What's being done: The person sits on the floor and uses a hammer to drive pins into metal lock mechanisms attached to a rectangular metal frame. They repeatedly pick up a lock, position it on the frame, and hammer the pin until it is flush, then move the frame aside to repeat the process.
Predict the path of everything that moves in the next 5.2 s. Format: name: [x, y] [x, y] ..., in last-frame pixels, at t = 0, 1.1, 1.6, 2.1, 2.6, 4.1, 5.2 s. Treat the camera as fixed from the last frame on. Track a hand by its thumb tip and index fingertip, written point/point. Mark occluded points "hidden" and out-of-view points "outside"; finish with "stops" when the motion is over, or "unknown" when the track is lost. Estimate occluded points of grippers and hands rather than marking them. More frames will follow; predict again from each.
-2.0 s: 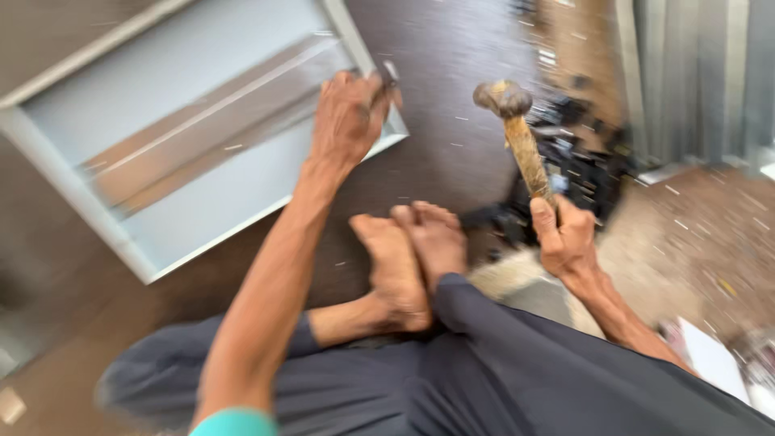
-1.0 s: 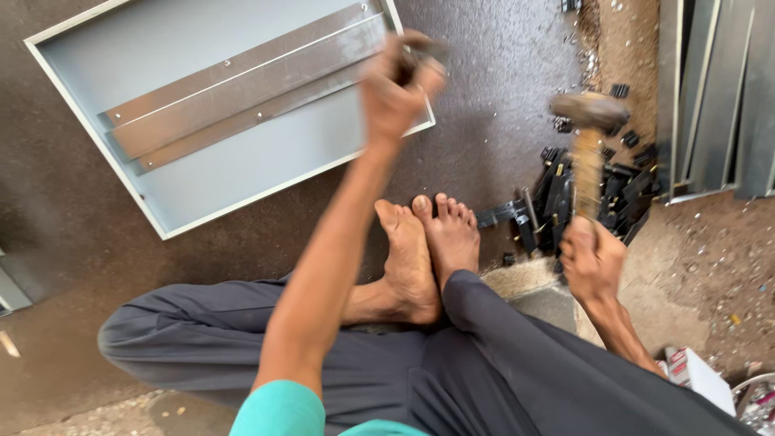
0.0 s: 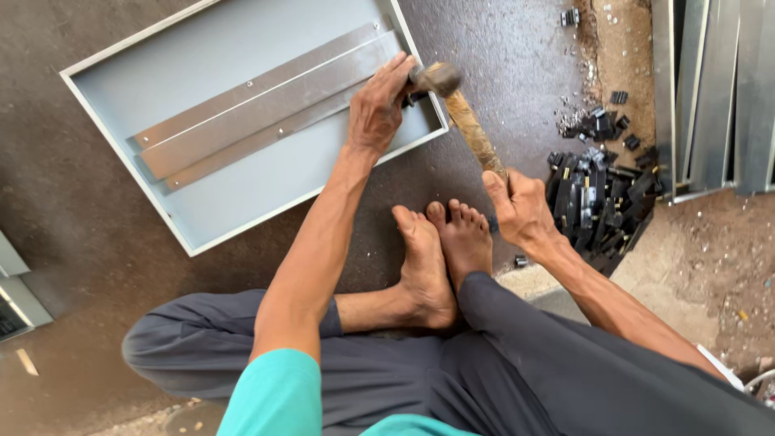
wooden-handled hammer: [472, 131] [579, 199] [579, 199] [528, 200] [491, 166] [465, 152] [484, 171]
pale blue-grey metal frame: [257, 115] [257, 115] [275, 140] [257, 137] [265, 143] [263, 143] [273, 137]
thick steel punch: [409, 80] [511, 207] stops
left hand: [412, 88]/[416, 67] [420, 115]/[410, 94] [398, 183]/[384, 175] [390, 166]/[379, 154] [391, 170]/[383, 165] [395, 83]/[377, 81] [402, 100]/[385, 82]
right hand: [494, 171]/[503, 190] [555, 125]/[563, 113] [466, 172]/[466, 161] [527, 208]/[546, 185] [524, 216]/[530, 214] [491, 192]/[499, 211] [515, 217]/[522, 228]

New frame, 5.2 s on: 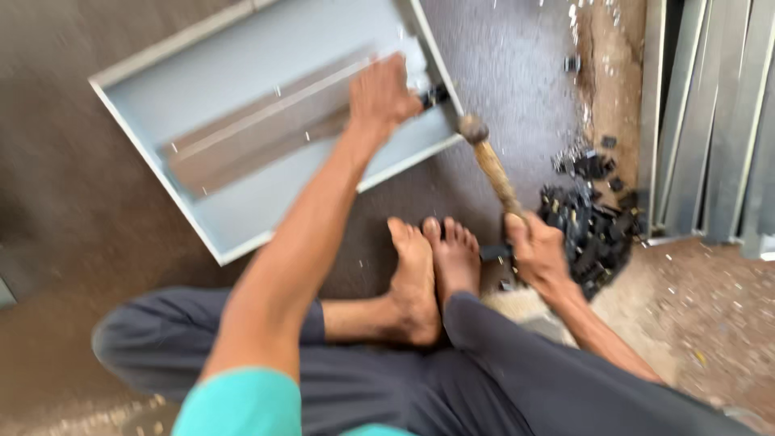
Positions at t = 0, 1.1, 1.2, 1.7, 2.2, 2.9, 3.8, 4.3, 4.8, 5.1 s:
wooden-handled hammer: [494, 173] [543, 182] stops
pale blue-grey metal frame: [279, 119] [263, 96] [276, 87] [294, 71] [275, 119] [275, 119] [269, 114] [281, 119] [292, 114] [292, 114]
black lock with brass pin: hidden hidden hidden hidden [476, 209] [347, 164] [377, 150] [391, 63] [398, 56] [409, 55]
left hand: [414, 96]/[399, 75] [276, 207]/[199, 123] [286, 210]/[263, 168] [353, 158]/[334, 158] [386, 210]/[371, 177] [339, 177]/[331, 150] [369, 177]/[366, 163] [371, 74]/[375, 66] [389, 78]/[383, 60] [396, 75]/[390, 58]
right hand: [517, 221]/[521, 233] [405, 140]/[408, 104] [414, 174]/[410, 145] [503, 251]/[497, 236] [483, 209]/[478, 179] [551, 115]/[557, 110] [443, 137]/[443, 128] [438, 144]/[437, 134] [433, 48]/[431, 38] [421, 77]/[430, 80]

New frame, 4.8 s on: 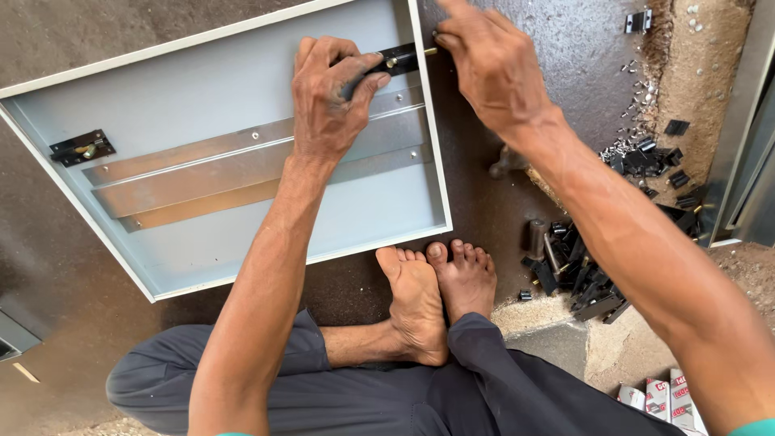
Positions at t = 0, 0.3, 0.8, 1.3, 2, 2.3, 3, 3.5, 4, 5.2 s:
wooden-handled hammer: [539, 182] [539, 182] [539, 182] [508, 177] [488, 135] [663, 173] [594, 176] [641, 199] [676, 163] outside
black lock with brass pin: [395, 61] [407, 61] [406, 60] [405, 74] [408, 75] [458, 61] stops
thick steel punch: [535, 236] [535, 236] [535, 236] [535, 236] [535, 236] [535, 236] [535, 236] [535, 236] [535, 236] outside
slim steel punch: hidden hidden hidden hidden hidden hidden outside [443, 3] [450, 20] [622, 158]
left hand: [391, 77]/[381, 56] [399, 74]/[389, 54] [405, 64]/[394, 46] [416, 62]/[399, 51] [408, 52]/[391, 47] [512, 208]/[519, 206] outside [444, 14]/outside [440, 41]/[445, 13] [454, 7]/outside
right hand: [446, 37]/[444, 22] [431, 77]/[445, 78] [534, 203]/[569, 175] [535, 195]/[547, 193] [525, 150]/[535, 175] [633, 191]/[620, 217] [586, 204]/[577, 229] [589, 165]/[595, 190] [632, 174]/[632, 202] [715, 193]/[677, 196]

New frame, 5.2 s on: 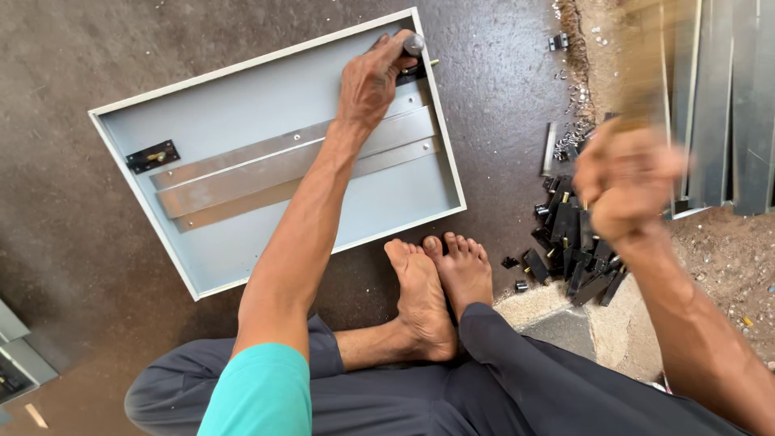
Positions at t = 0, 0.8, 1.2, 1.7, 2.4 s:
wooden-handled hammer: [642, 73] [493, 133] [542, 218] stops
pale blue-grey metal frame: [285, 157] [285, 157] [285, 157] [285, 157] [178, 140]
thick steel punch: [413, 47] [408, 51] [455, 137] [548, 153] [548, 153]
left hand: [407, 59]/[411, 37] [404, 59]/[408, 32] [390, 101]/[377, 84] [370, 150]/[357, 131] unknown
right hand: [610, 152]/[591, 165] [508, 181]/[518, 191] [570, 212]/[577, 206] [563, 140]/[565, 141] [399, 105]/[412, 90]

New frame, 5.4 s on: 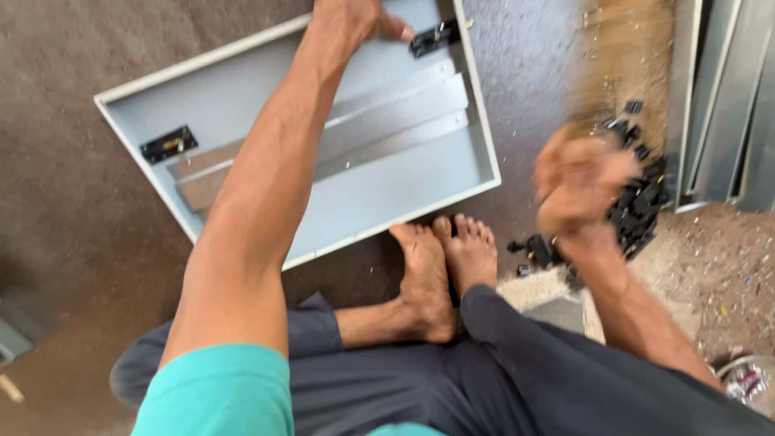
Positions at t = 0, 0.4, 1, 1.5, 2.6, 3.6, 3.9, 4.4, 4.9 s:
wooden-handled hammer: [599, 79] [616, 69] [540, 101] [510, 126] stops
pale blue-grey metal frame: hidden [311, 134] [303, 143] [309, 133] outside hidden hidden hidden hidden
right hand: [562, 159]/[542, 165] [580, 156]/[545, 175] [551, 150]/[568, 161] [430, 222]/[423, 205] [65, 291]/[29, 264] [417, 241]/[422, 222] [428, 241]/[433, 224] [409, 241]/[409, 224] outside

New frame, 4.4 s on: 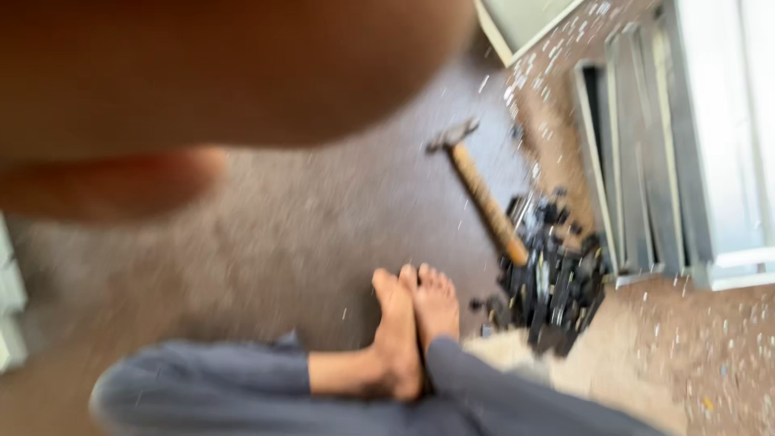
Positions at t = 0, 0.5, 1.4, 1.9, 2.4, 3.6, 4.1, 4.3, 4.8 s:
bare silver metal frame: [527, 18] outside [310, 127] [301, 175] stops
black lock with brass pin: hidden hidden hidden hidden [472, 235] [388, 238] [388, 222] [387, 225] [374, 160]
left hand: [432, 215]/[432, 177] [383, 144]/[380, 120] [386, 214]/[369, 193] [395, 247]/[375, 249] [460, 247]/[455, 224] [376, 244]/[379, 231] [377, 211]/[377, 192] [378, 231]/[384, 215] [361, 166]/[362, 161]
right hand: [412, 289]/[413, 274] [546, 42]/[562, 23] [535, 181]/[531, 172] [552, 281]/[573, 255] [516, 235]/[514, 221] [457, 188]/[456, 185] [424, 190]/[424, 187] [426, 203]/[425, 199] [415, 203]/[417, 200]

